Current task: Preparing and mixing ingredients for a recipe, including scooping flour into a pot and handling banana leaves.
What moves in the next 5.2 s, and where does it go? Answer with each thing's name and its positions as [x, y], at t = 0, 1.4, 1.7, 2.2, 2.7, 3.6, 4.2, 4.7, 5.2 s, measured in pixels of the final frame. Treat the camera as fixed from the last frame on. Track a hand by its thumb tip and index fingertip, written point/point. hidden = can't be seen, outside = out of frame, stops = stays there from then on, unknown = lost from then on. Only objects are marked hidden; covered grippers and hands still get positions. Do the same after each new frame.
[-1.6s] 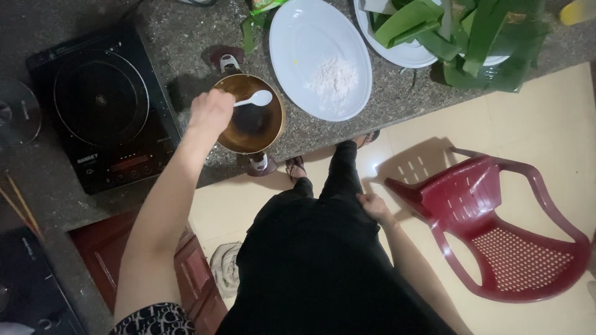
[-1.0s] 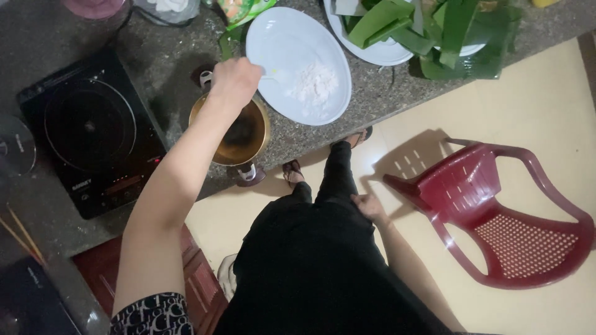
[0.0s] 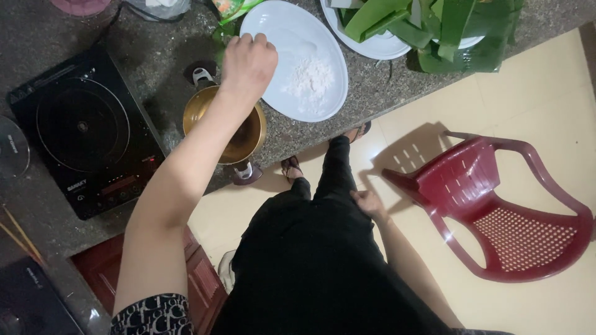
white plastic spoon: [291, 50] [235, 124] [235, 120] [263, 89] [288, 60] [305, 72] [311, 63] [298, 52] [306, 75]
left hand: [250, 56]/[255, 61] [212, 134]/[218, 138] [206, 129]/[212, 134] [243, 86]/[244, 97] [266, 64]/[267, 74] [288, 76]/[289, 83] [294, 59]/[293, 68] [277, 52]/[279, 58] [295, 65]/[290, 75]
right hand: [352, 189]/[351, 201] [348, 194]/[351, 202] [350, 192]/[352, 200] [357, 191]/[355, 202] [360, 191]/[357, 202] [361, 186]/[359, 196] [362, 188]/[359, 199] [336, 119]/[340, 119] [338, 108]/[338, 110]

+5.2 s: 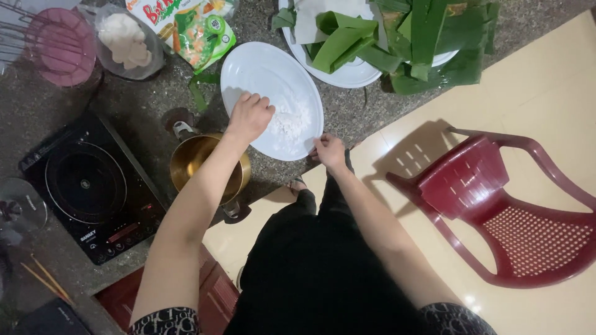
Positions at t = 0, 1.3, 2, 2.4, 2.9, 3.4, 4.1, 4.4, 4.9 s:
white plastic spoon: [279, 114] [296, 99] [271, 134] [301, 176] [243, 169] [208, 161] [217, 153] [213, 154] [221, 158]
white oval plate with flour: [272, 100] [282, 106] [282, 111] [281, 117] [279, 110] [285, 112] [285, 106] [285, 106] [277, 109]
left hand: [267, 105]/[264, 116] [282, 96]/[282, 101] [267, 144]/[262, 146] [296, 181]/[293, 179] [235, 182]/[228, 175] [198, 179]/[199, 182] [205, 174]/[208, 173] [198, 178]/[205, 185] [223, 183]/[223, 191]
right hand: [316, 139]/[319, 138] [339, 123]/[339, 123] [339, 143]/[336, 143] [338, 150]/[334, 149] [348, 143]/[343, 141] [336, 135]/[335, 136] [346, 127]/[348, 121] [336, 119]/[333, 111] [327, 120]/[328, 117]

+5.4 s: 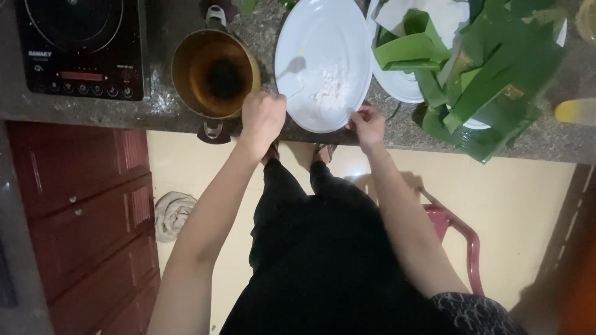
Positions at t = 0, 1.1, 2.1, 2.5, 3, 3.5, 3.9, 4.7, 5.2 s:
white plastic spoon: [296, 92] [291, 100] [298, 102] [295, 90] [296, 71] [307, 76] [310, 91] [315, 120] [295, 113]
white oval plate with flour: [323, 61] [317, 65] [322, 66] [321, 63] [318, 63] [319, 69] [329, 62] [309, 79] [315, 74]
white plate with folded banana leaves and white sheet: [419, 42] [413, 15] [411, 23] stops
left hand: [278, 105]/[277, 109] [280, 114]/[274, 115] [281, 111]/[275, 114] [273, 101]/[270, 105] [274, 72]/[269, 82] [291, 64]/[288, 73] [304, 97]/[297, 96] [302, 126]/[303, 127] [293, 131]/[292, 128]
right hand: [352, 114]/[354, 110] [396, 81]/[396, 79] [347, 123]/[352, 118] [349, 125]/[352, 122] [349, 122]/[351, 121] [346, 125]/[347, 127] [348, 127]/[348, 129] [350, 127]/[349, 130] [353, 127]/[353, 130]

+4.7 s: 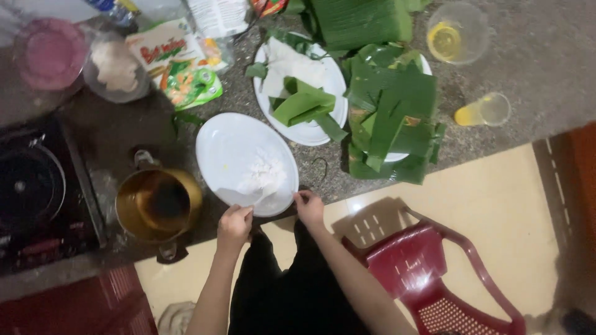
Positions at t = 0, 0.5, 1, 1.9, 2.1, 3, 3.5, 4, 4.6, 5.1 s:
white plastic spoon: [262, 198] [242, 198] [260, 195] [260, 205] [246, 199] [258, 194] [251, 188] [261, 170] [248, 160] [241, 159]
left hand: [252, 208]/[253, 208] [245, 215]/[244, 212] [260, 210]/[260, 207] [254, 219]/[255, 220] [243, 215]/[245, 209] [249, 203]/[254, 202] [241, 198]/[248, 194] [252, 181]/[255, 174] [245, 169]/[246, 173] [237, 170]/[237, 165]

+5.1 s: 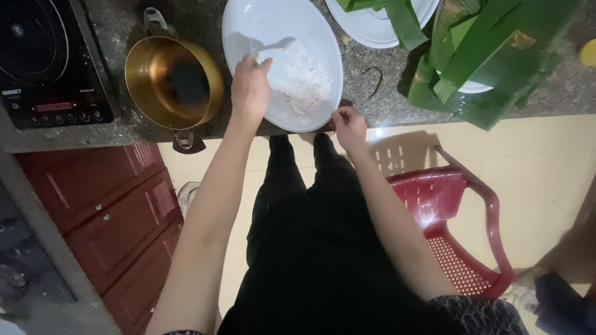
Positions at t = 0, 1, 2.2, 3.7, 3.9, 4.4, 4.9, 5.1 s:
white plastic spoon: [274, 56] [290, 101] [296, 101] [289, 90] [288, 87] [303, 105] [272, 102] [280, 104]
white oval plate with flour: [282, 59] [282, 62] [294, 54] [285, 76] stops
left hand: [267, 70]/[267, 63] [274, 110]/[282, 105] [268, 118]/[277, 116] [266, 104]/[281, 89] [268, 105]/[277, 90] [294, 122]/[298, 110] [266, 131]/[267, 111] [273, 129]/[273, 110]
right hand: [336, 113]/[334, 116] [336, 112]/[336, 112] [335, 109]/[332, 110] [222, 113]/[226, 106] [256, 114]/[257, 108] [284, 174]/[286, 169] [305, 172]/[315, 172] [320, 147]/[328, 149]

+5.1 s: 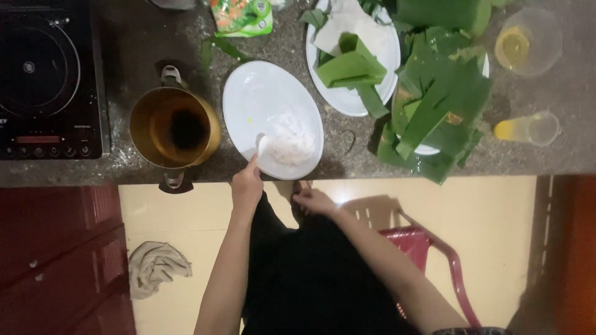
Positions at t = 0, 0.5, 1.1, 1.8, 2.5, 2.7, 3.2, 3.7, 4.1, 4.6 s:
white plastic spoon: [261, 149] [255, 146] [253, 146] [263, 151] [269, 150] [268, 159] [272, 158] [253, 127] [275, 151] [280, 148]
white oval plate with flour: [273, 120] [273, 120] [273, 120] [265, 120] [267, 122] [266, 127] stops
left hand: [253, 170]/[253, 155] [248, 167]/[249, 156] [248, 162]/[251, 150] [254, 168]/[259, 157] [248, 164]/[263, 158] [247, 165]/[261, 162] [251, 168]/[265, 162] [237, 145]/[244, 135] [254, 158]/[264, 156] [274, 158]/[281, 153]
right hand: [294, 191]/[301, 195] [310, 192]/[310, 193] [303, 182]/[305, 184] [301, 171]/[302, 175] [302, 173]/[302, 178] [302, 174]/[302, 178] [303, 175]/[304, 179] [304, 174]/[305, 179] [309, 171]/[312, 173] [309, 170]/[311, 173]

